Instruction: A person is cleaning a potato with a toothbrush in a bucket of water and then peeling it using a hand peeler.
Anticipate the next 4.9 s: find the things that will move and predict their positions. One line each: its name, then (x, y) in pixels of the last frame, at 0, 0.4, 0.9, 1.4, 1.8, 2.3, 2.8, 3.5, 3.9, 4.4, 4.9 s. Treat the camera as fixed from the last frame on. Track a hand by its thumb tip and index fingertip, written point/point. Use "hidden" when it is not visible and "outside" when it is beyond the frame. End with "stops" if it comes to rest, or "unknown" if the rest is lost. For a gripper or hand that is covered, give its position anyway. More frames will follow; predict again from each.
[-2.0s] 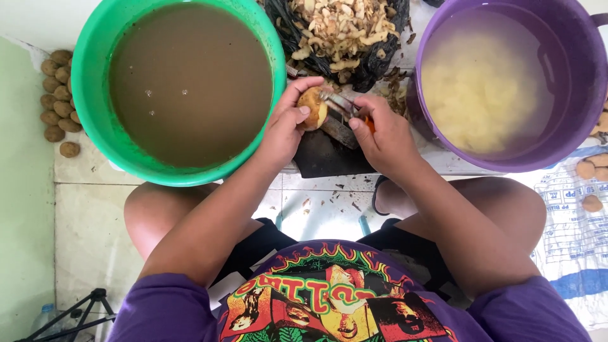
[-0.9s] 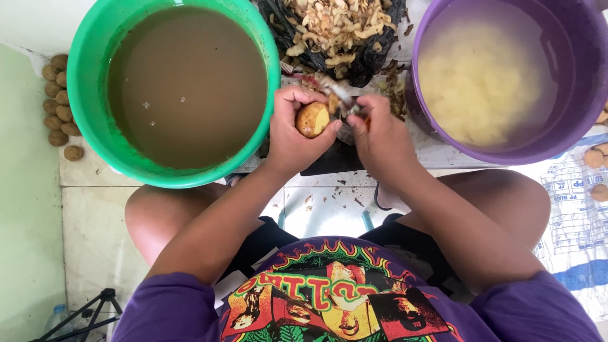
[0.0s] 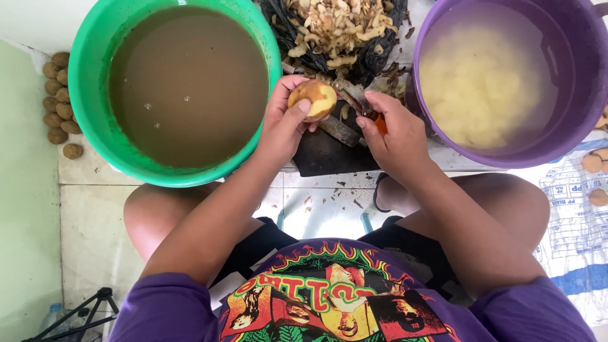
potato: (313, 100) (311, 104) (314, 106) (326, 118) (314, 102) (318, 107) (325, 120) (322, 116) (326, 122) stops
metal peeler with orange handle: (362, 107) (344, 120) (338, 120) (341, 110) (341, 113) (339, 111) (341, 109) (343, 109) (341, 108) (340, 109) (345, 110)
left hand: (306, 105)/(308, 84) (301, 102)/(303, 84) (300, 96)/(308, 80) (315, 106)/(324, 88) (306, 101)/(310, 80) (308, 111)/(318, 80) (316, 124)/(333, 90) (306, 126)/(322, 90) (315, 135)/(330, 105) (315, 138)/(325, 113) (311, 131)/(318, 102)
right hand: (361, 117)/(369, 95) (348, 131)/(347, 110) (347, 129)/(343, 111) (348, 123)/(346, 103) (345, 126)/(344, 108) (347, 123)/(345, 105) (346, 123)/(345, 105) (351, 122)/(346, 105) (353, 121)/(345, 104) (354, 120)/(343, 106) (355, 116)/(345, 106)

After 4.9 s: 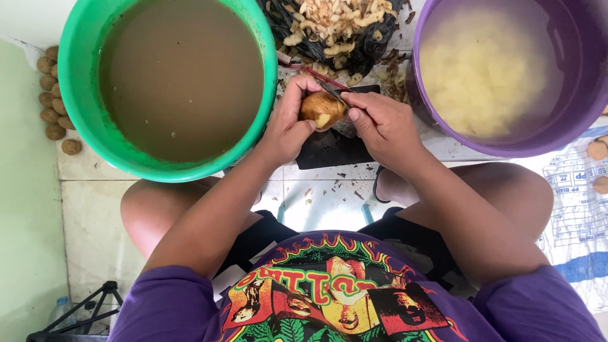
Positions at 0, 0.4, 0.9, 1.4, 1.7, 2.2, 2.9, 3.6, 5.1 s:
potato: (322, 110) (336, 118) (330, 105) (311, 92) (308, 88) (310, 86) (319, 98) (321, 99) (325, 105)
metal peeler with orange handle: (341, 100) (355, 93) (380, 80) (355, 89) (343, 100) (338, 104) (342, 98) (340, 95) (371, 76)
left hand: (307, 122)/(313, 92) (328, 132)/(330, 97) (327, 122)/(322, 89) (304, 101)/(310, 66) (311, 110)/(306, 67) (312, 108)/(310, 69) (320, 121)/(319, 72) (334, 118)/(323, 80) (332, 124)/(324, 84)
right hand: (352, 106)/(341, 95) (360, 93)/(351, 81) (360, 100)/(377, 69) (361, 104)/(364, 87) (350, 118)/(353, 97) (351, 117)/(350, 100) (349, 112)/(349, 98) (349, 110)/(349, 95) (361, 101)/(373, 68)

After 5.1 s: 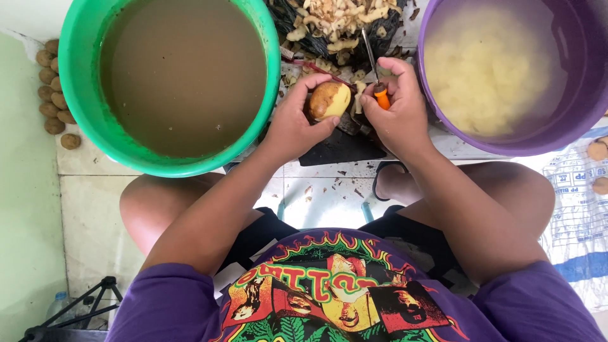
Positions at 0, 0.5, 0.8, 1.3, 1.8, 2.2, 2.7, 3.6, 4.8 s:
potato: (329, 101) (322, 91) (319, 90) (325, 101) (327, 107) (317, 115) (310, 98) (307, 96) (310, 102)
metal peeler with orange handle: (375, 72) (346, 98) (346, 94) (364, 72) (363, 77) (355, 95) (339, 105) (324, 115) (323, 111)
left hand: (336, 120)/(328, 79) (325, 104)/(314, 68) (325, 104)/(315, 68) (332, 120)/(322, 79) (315, 101)/(323, 72) (291, 78)/(325, 89) (295, 81)/(314, 78) (284, 78)/(317, 89) (290, 85)/(308, 84)
right hand: (365, 98)/(378, 64) (351, 109)/(352, 93) (350, 108)/(353, 90) (369, 95)/(357, 76) (366, 98)/(380, 63) (355, 110)/(363, 80) (342, 118)/(344, 99) (335, 125)/(333, 107) (333, 125)/(329, 107)

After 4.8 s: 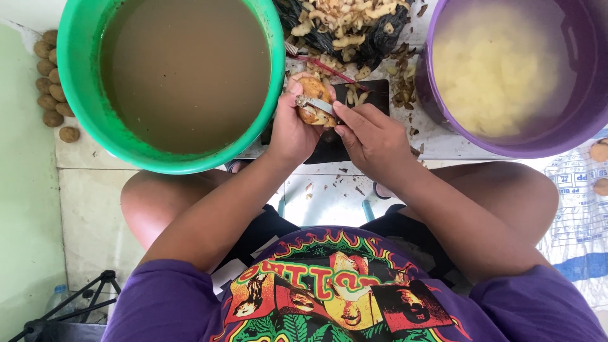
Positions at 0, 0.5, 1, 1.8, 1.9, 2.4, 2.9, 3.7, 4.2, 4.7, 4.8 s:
potato: (314, 101) (314, 97) (314, 101) (322, 102) (320, 102) (322, 114) (330, 118) (322, 104) (325, 104) (322, 96) (320, 95)
metal peeler with orange handle: (329, 110) (328, 107) (323, 105) (335, 93) (331, 96) (333, 95) (347, 72) (369, 73) (376, 68) (352, 94) (352, 95)
left hand: (295, 83)/(314, 82) (285, 76)/(313, 72) (287, 83)/(313, 76) (298, 86)/(317, 70) (296, 91)/(311, 76) (296, 101)/(308, 97) (303, 104)/(322, 95) (309, 92)/(317, 83) (312, 93)/(318, 82) (303, 82)/(322, 73) (305, 86)/(315, 76)
right hand: (339, 124)/(335, 106) (340, 122)/(335, 104) (337, 123)/(332, 102) (344, 113)/(342, 93) (340, 117)/(339, 95) (344, 114)/(342, 93) (361, 92)/(351, 73) (361, 96)/(373, 73) (364, 97)/(379, 65) (358, 109)/(359, 86) (357, 104)/(360, 84)

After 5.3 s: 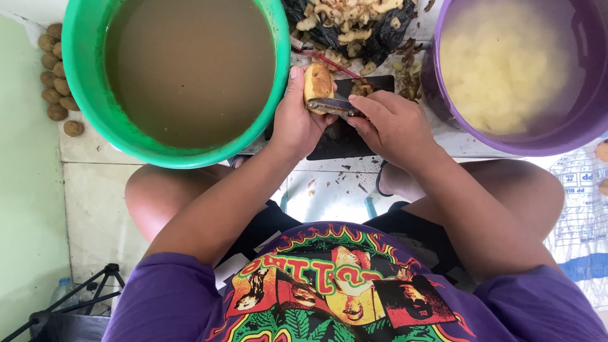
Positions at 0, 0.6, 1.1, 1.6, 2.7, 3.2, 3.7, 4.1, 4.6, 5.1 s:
potato: (319, 88) (322, 90) (324, 98) (325, 98) (323, 96) (321, 94) (322, 94) (326, 108) stops
metal peeler with orange handle: (342, 108) (337, 103) (340, 97) (327, 108) (366, 84) (355, 80) (335, 103) (336, 93) (341, 88) (366, 62)
left hand: (296, 67)/(326, 76) (307, 71)/(318, 70) (312, 84)/(321, 70) (302, 79)/(326, 74) (310, 85)/(319, 74) (307, 80)/(317, 71) (307, 79)/(317, 72) (315, 90)/(321, 84) (305, 89)/(319, 86) (320, 90)/(331, 85)
right hand: (352, 117)/(354, 101) (348, 118)/(349, 96) (348, 113)/(348, 94) (336, 122)/(338, 103) (351, 101)/(374, 99) (360, 97)/(368, 85) (344, 118)/(345, 99) (345, 113)/(343, 91) (353, 107)/(350, 87) (370, 90)/(363, 66)

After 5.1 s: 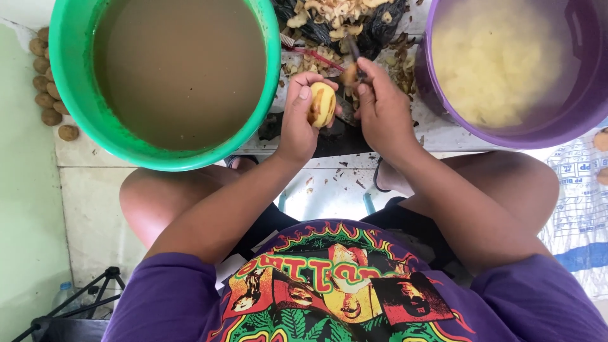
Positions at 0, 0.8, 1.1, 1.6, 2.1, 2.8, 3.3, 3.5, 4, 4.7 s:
potato: (321, 105) (311, 84) (314, 86) (320, 92) (320, 92) (317, 92) (319, 92) (319, 90) (317, 96) (318, 90)
metal peeler with orange handle: (357, 59) (330, 103) (330, 101) (339, 87) (334, 95) (328, 96) (357, 69) (370, 65) (365, 69) (348, 73)
left hand: (310, 88)/(322, 83) (292, 69)/(313, 71) (296, 72)/(314, 71) (303, 78)/(312, 71) (305, 82)/(313, 68) (299, 87)/(305, 68) (305, 85)/(311, 70) (304, 79)/(315, 67) (319, 96)/(324, 74) (301, 74)/(310, 72)
right hand: (362, 87)/(354, 63) (336, 115)/(339, 97) (337, 113)/(338, 95) (346, 104)/(348, 86) (339, 111)/(342, 93) (331, 115)/(338, 97) (359, 83)/(369, 63) (352, 88)/(375, 67) (355, 91)/(370, 73) (359, 95)/(358, 72)

